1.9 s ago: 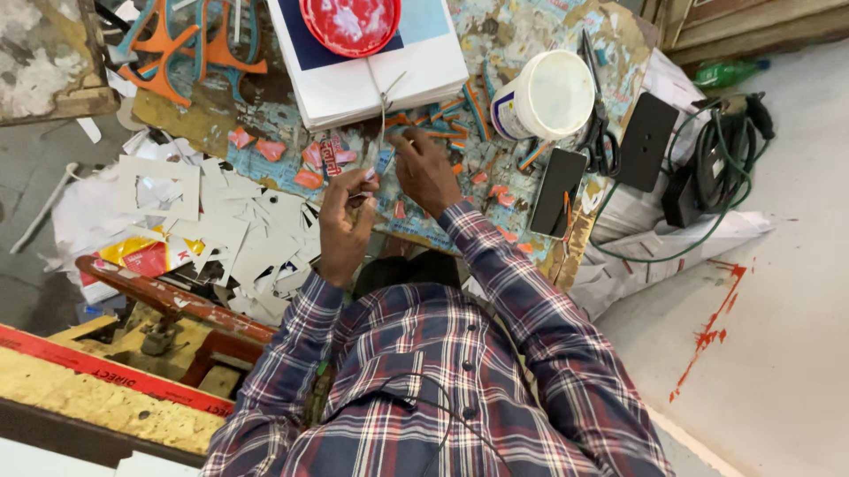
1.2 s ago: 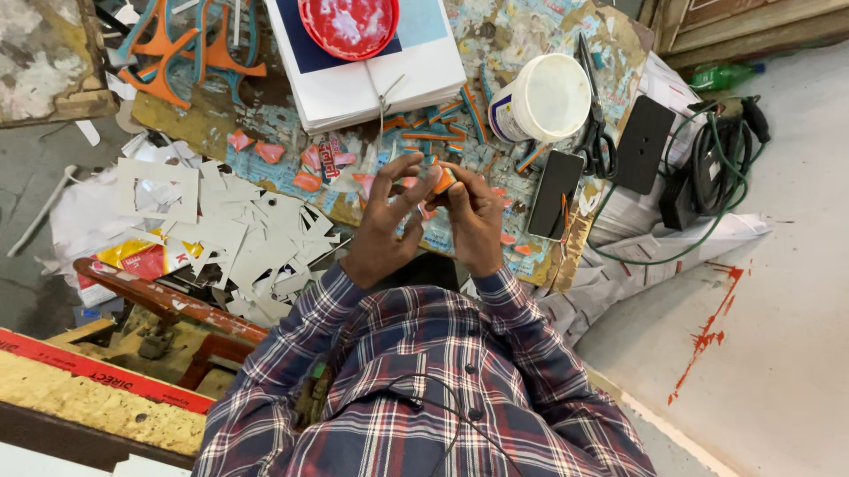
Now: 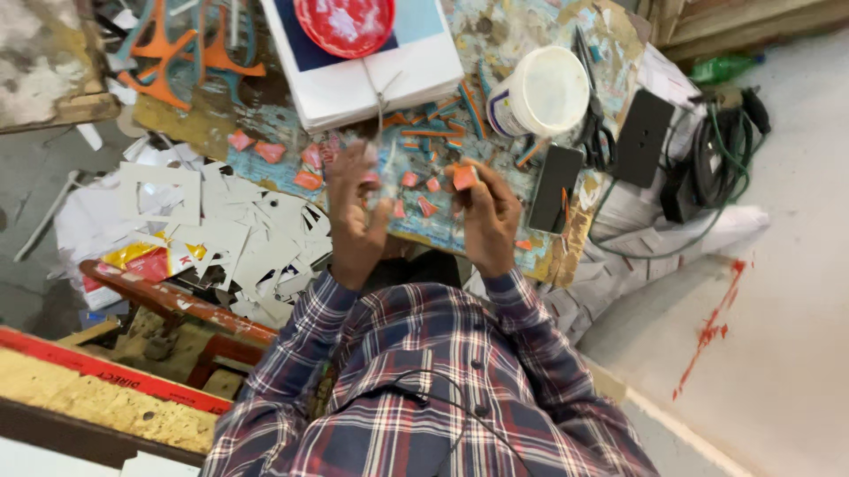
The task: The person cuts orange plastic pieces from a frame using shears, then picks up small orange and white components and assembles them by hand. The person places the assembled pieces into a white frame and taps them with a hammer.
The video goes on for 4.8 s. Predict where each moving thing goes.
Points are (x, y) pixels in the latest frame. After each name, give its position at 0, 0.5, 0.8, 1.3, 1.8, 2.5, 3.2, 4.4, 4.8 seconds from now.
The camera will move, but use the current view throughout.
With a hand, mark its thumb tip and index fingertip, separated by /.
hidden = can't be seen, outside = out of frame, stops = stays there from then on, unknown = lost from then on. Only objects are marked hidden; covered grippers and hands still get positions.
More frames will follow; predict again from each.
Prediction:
small orange and blue foam piece: (463, 176) (538, 213) (602, 234) (565, 244) hidden hidden (388, 273) (232, 238) (239, 211)
left hand: (380, 200)/(372, 161) (278, 208)/(298, 193) (273, 212)/(291, 201) (277, 200)/(313, 216) (357, 392)/(348, 369) (459, 329)/(450, 280) (170, 355)/(138, 338) (239, 398)/(221, 374) (245, 403)/(216, 377)
right hand: (480, 189)/(470, 167) (550, 225)/(552, 205) (604, 240)/(610, 232) (566, 242)/(562, 237) (563, 219)/(555, 220) (517, 192)/(520, 181) (404, 277)/(396, 253) (251, 243)/(241, 240) (250, 210)/(246, 210)

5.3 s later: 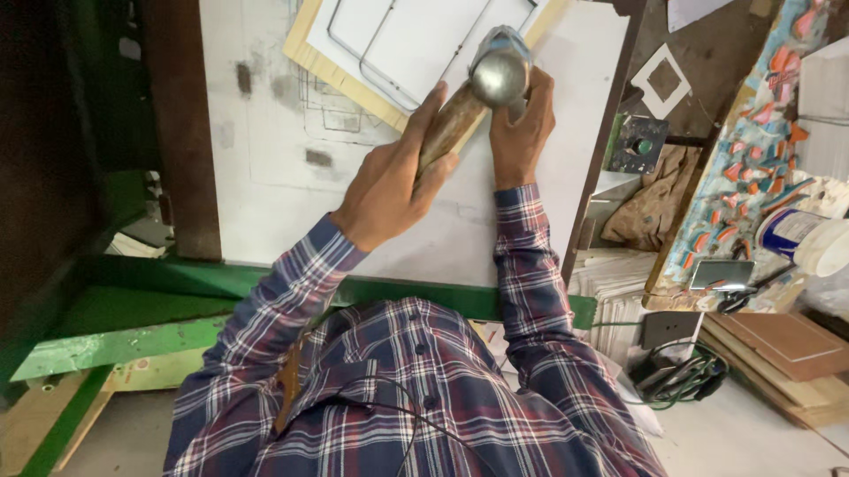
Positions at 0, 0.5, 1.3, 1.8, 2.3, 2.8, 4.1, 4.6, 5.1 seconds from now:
small orange and blue foam piece: (496, 76) (495, 81) (492, 76) (498, 69) (486, 83) (487, 80) (465, 72) stops
small orange and blue foam piece: hidden hidden hidden hidden hidden hidden (686, 212) (691, 229) (489, 42)
blue-headed hammer with wooden handle: (464, 113) (466, 95) (470, 78) (469, 72) (468, 88) (459, 95) (277, 311) (315, 225) (333, 215)
left hand: (447, 159)/(430, 84) (464, 130)/(448, 70) (457, 128)/(442, 70) (458, 125)/(444, 62) (454, 134)/(443, 76) (448, 141)/(436, 90) (303, 337)/(289, 349) (325, 267)/(325, 254) (333, 254)/(340, 240)
right hand: (500, 88)/(521, 71) (497, 87)/(518, 79) (495, 82)/(518, 71) (500, 82)/(520, 73) (491, 89)/(512, 71) (492, 96)/(510, 82) (655, 202)/(678, 197) (644, 214)/(669, 208) (507, 61)/(519, 38)

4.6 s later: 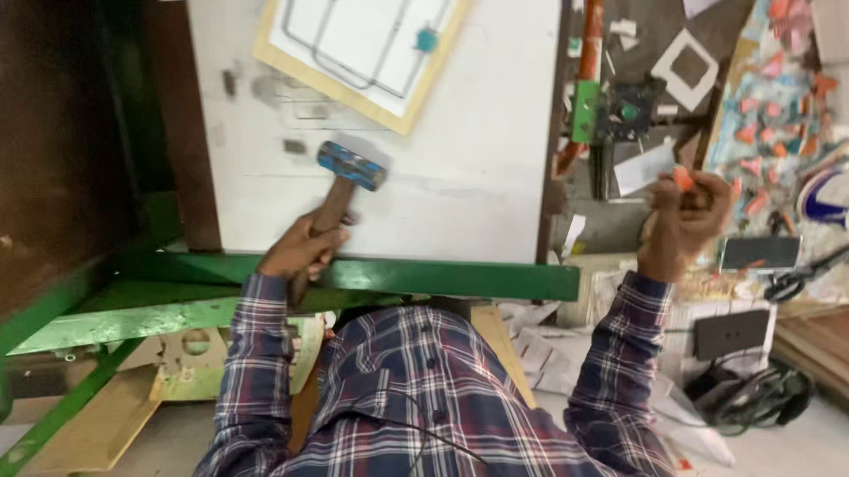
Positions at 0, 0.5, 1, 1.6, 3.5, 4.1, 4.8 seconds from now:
small orange and blue foam piece: (682, 179) (517, 24) (481, 12) (486, 28) (449, 111) stops
small orange and blue foam piece: hidden hidden hidden hidden (689, 200) (414, 175) (391, 219)
blue-headed hammer with wooden handle: (338, 199) (355, 190) (363, 183) (419, 43) (293, 258) (343, 287) (351, 289)
left hand: (346, 236)/(349, 226) (354, 224)/(362, 214) (361, 218)/(368, 209) (413, 105)/(392, 36) (291, 291)/(311, 267) (337, 319)/(359, 295) (342, 322)/(359, 308)
right hand: (667, 181)/(696, 175) (511, 32)/(522, 8) (493, 24)/(491, 14) (494, 29)/(494, 25) (685, 199)/(689, 206) (414, 175)/(414, 163) (395, 225)/(399, 216)

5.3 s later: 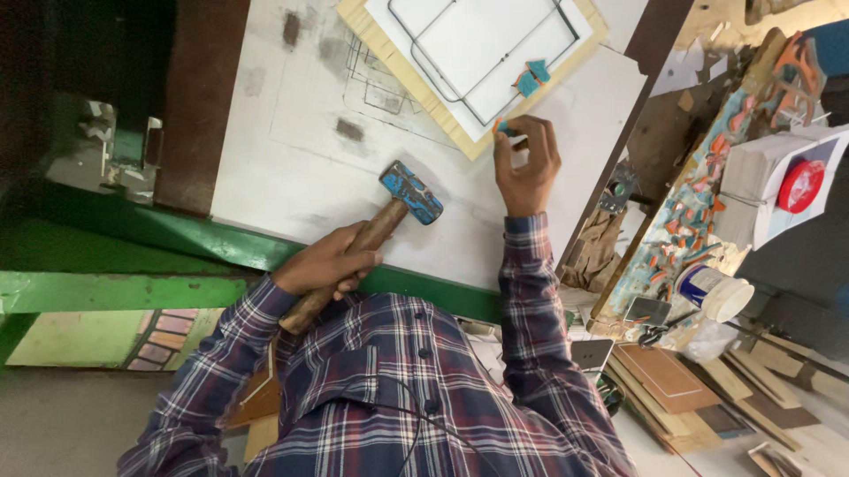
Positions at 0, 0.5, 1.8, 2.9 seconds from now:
small orange and blue foam piece: (500, 127) (510, 108) (461, 97) hidden
blue-headed hammer with wooden handle: (386, 223) (386, 219) (385, 216) (427, 137)
left hand: (379, 259)/(385, 244) (378, 256)/(386, 239) (380, 254)/(384, 235) (421, 189)/(405, 119)
right hand: (502, 130)/(509, 124) (512, 123)/(520, 110) (484, 105)/(480, 97) (487, 94)/(486, 89)

